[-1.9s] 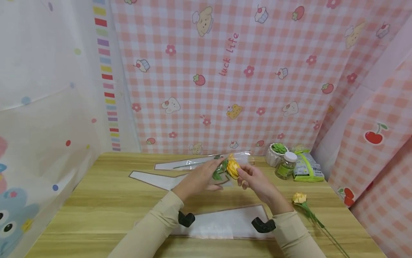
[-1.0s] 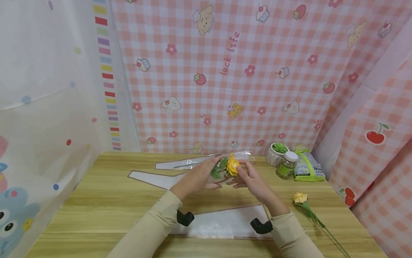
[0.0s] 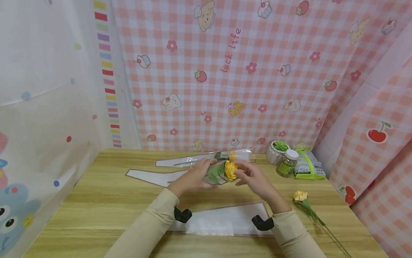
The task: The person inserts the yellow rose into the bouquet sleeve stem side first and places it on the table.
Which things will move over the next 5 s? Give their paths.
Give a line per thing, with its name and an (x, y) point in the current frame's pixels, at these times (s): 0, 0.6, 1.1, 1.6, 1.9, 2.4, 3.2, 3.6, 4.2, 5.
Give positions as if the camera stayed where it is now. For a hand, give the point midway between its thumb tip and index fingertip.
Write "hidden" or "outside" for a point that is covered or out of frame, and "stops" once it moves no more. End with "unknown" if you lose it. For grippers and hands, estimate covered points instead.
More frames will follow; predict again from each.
clear tapered bouquet sleeve: (175, 178) (177, 178) (178, 177) (180, 177) (180, 180) (197, 171) (200, 175) stops
left hand: (216, 171) (218, 171) (218, 171) (220, 174) (220, 173) (200, 171) (183, 175) (183, 176) (184, 174) (195, 215)
right hand: (231, 165) (229, 167) (226, 168) (222, 178) (227, 174) (241, 166) (248, 170) (249, 173) (249, 173) (254, 172)

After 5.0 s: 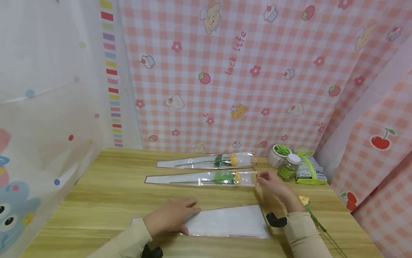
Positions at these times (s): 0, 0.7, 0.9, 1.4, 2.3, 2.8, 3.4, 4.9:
clear tapered bouquet sleeve: (203, 223) (187, 212) (187, 213) (187, 212) (186, 210) (187, 211) (189, 207) (188, 207)
left hand: (195, 217) (178, 207) (178, 207) (178, 207) (178, 207) (177, 207) (177, 207) (181, 203)
right hand: (256, 175) (244, 205) (243, 209) (243, 211) (229, 196) (234, 202) (232, 176) (225, 188)

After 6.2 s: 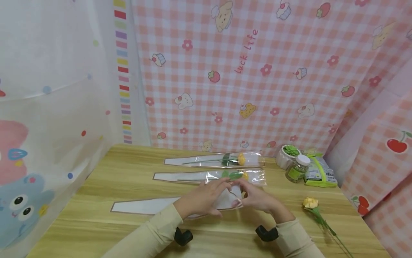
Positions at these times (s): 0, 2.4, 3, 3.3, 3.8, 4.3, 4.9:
yellow rose: (323, 223) hidden (341, 188) (345, 181) (347, 173) (349, 169) (337, 166)

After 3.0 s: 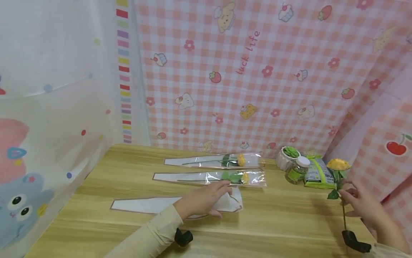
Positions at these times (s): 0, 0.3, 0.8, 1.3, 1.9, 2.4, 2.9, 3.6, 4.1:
yellow rose: (341, 190) (345, 183) (348, 175) (349, 171) (337, 168) (333, 166) (325, 165) (318, 165) (311, 166)
clear tapered bouquet sleeve: (178, 204) (178, 204) (178, 204) (178, 204) (180, 203) (181, 203) (183, 201) (188, 199) (190, 197)
left hand: (225, 201) (226, 201) (225, 201) (226, 201) (227, 200) (229, 199) (232, 198) (236, 198) (238, 198)
right hand: (333, 184) (338, 172) (346, 165) (348, 163) (337, 159) (333, 158) (325, 156) (320, 156) (314, 156)

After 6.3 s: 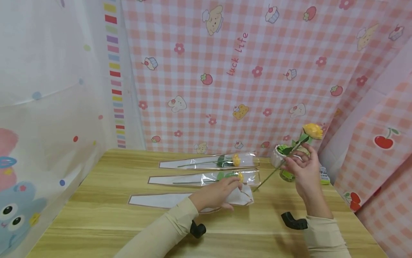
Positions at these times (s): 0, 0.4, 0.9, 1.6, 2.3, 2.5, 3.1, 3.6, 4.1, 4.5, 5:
yellow rose: (290, 155) (288, 155) (283, 159) (274, 165) (267, 169) (266, 169) (260, 173) (257, 173) (257, 173) (257, 175) (256, 176)
left hand: (236, 196) (236, 195) (237, 194) (238, 192) (238, 190) (238, 190) (238, 188) (237, 183) stops
right hand: (289, 149) (286, 150) (280, 153) (273, 160) (268, 165) (266, 166) (258, 170) (259, 171) (268, 172) (278, 162) (275, 161)

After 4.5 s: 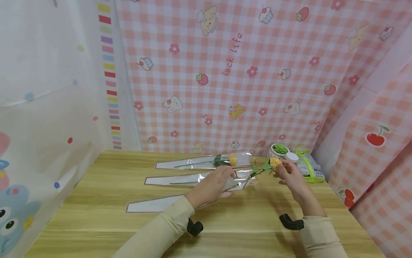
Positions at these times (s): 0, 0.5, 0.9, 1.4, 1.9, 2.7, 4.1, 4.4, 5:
yellow rose: (254, 173) (252, 175) (250, 176) (247, 178) (242, 179) (236, 182) (226, 182) (223, 182) (223, 182)
clear tapered bouquet sleeve: (184, 199) (184, 199) (185, 199) (185, 199) (185, 199) (184, 198) (184, 188) stops
left hand: (232, 182) (232, 182) (233, 182) (234, 182) (234, 180) (234, 179) (231, 177) (230, 176) (227, 174)
right hand: (273, 160) (271, 160) (268, 161) (265, 163) (262, 166) (254, 171) (240, 178) (233, 181) (233, 185)

